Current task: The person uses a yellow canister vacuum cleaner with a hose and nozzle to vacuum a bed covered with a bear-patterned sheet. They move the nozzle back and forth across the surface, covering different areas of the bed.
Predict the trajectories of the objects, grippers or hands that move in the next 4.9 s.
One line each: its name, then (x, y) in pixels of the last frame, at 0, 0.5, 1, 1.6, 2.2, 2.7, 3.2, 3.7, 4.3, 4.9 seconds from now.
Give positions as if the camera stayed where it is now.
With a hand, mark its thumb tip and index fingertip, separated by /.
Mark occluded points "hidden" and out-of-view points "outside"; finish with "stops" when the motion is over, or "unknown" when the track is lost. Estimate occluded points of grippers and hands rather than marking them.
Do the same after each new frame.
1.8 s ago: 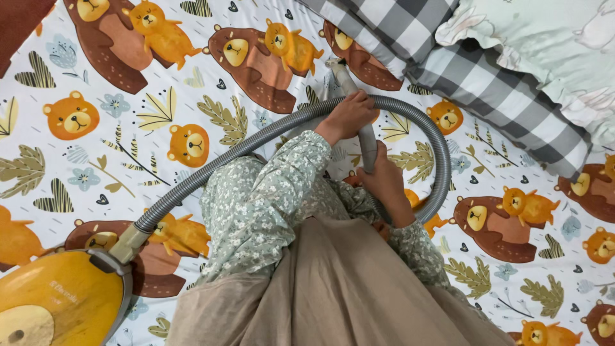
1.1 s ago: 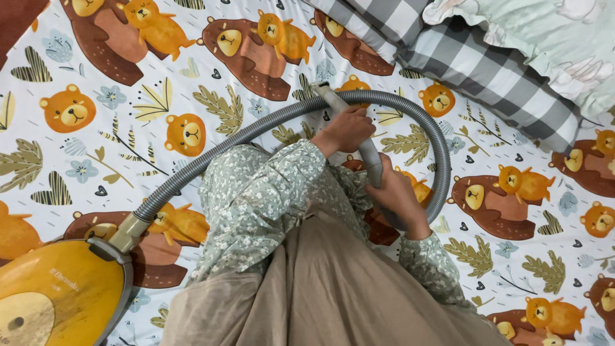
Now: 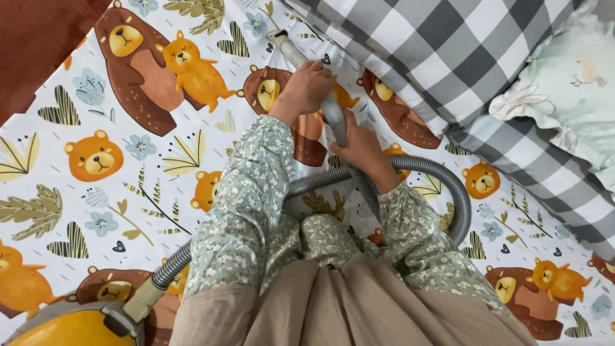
grey vacuum hose with nozzle wand: (322, 94) (327, 116) (340, 180) (332, 187) (282, 125) (270, 115) (300, 178) (318, 208) (285, 181) (250, 145)
left hand: (321, 94)/(328, 88) (326, 118)/(332, 115) (337, 184)/(345, 177) (331, 191)/(338, 188) (283, 132)/(291, 125) (269, 117)/(275, 110) (303, 177)/(309, 173) (325, 213)/(327, 205) (290, 180)/(294, 174) (241, 137)/(244, 130)
right hand: (331, 146)/(347, 109) (336, 170)/(353, 134) (354, 237)/(366, 198) (348, 246)/(357, 208) (302, 182)/(310, 141) (291, 166)/(299, 125) (321, 232)/(324, 190) (345, 272)/(348, 228) (312, 240)/(312, 197) (273, 187)/(270, 144)

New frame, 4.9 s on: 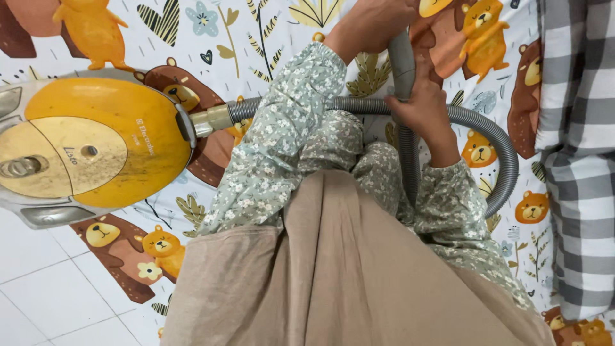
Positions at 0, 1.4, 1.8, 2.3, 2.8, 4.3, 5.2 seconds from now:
grey vacuum hose with nozzle wand: (397, 40) (380, 73) (367, 49) (362, 82) (356, 85) (321, 100) (382, 132)
left hand: (390, 26)/(401, 21) (377, 81)/(385, 77) (363, 55)/(372, 45) (360, 90)/(373, 83) (356, 94)/(367, 87) (326, 102)/(332, 94) (380, 137)/(393, 130)
right hand: (387, 98)/(420, 53) (381, 148)/(402, 106) (369, 118)/(392, 74) (366, 153)/(388, 111) (360, 156)/(383, 113) (347, 166)/(352, 116) (395, 201)/(411, 156)

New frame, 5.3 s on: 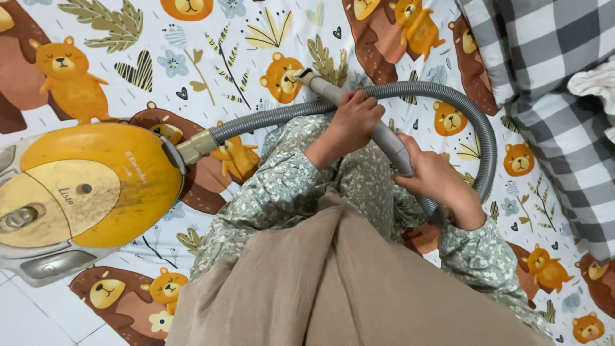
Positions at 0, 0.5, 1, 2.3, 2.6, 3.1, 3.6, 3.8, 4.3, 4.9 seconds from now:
grey vacuum hose with nozzle wand: (365, 119) (336, 84) (383, 110) (469, 113) (473, 132) (459, 89) (453, 113) (442, 112) (477, 84) (456, 124)
left hand: (368, 125)/(376, 118) (340, 91)/(351, 83) (380, 124)/(391, 113) (465, 117)/(486, 109) (473, 137)/(483, 133) (452, 95)/(468, 87) (449, 121)/(459, 121) (437, 120)/(446, 122) (468, 92)/(481, 91) (458, 127)/(464, 122)
right hand: (397, 181)/(401, 135) (351, 145)/(368, 108) (373, 171)/(399, 141) (469, 171)/(483, 140) (473, 187)/(490, 156) (462, 144)/(476, 114) (452, 167)/(473, 143) (431, 162)/(461, 140) (472, 133)/(494, 112) (473, 178)/(484, 145)

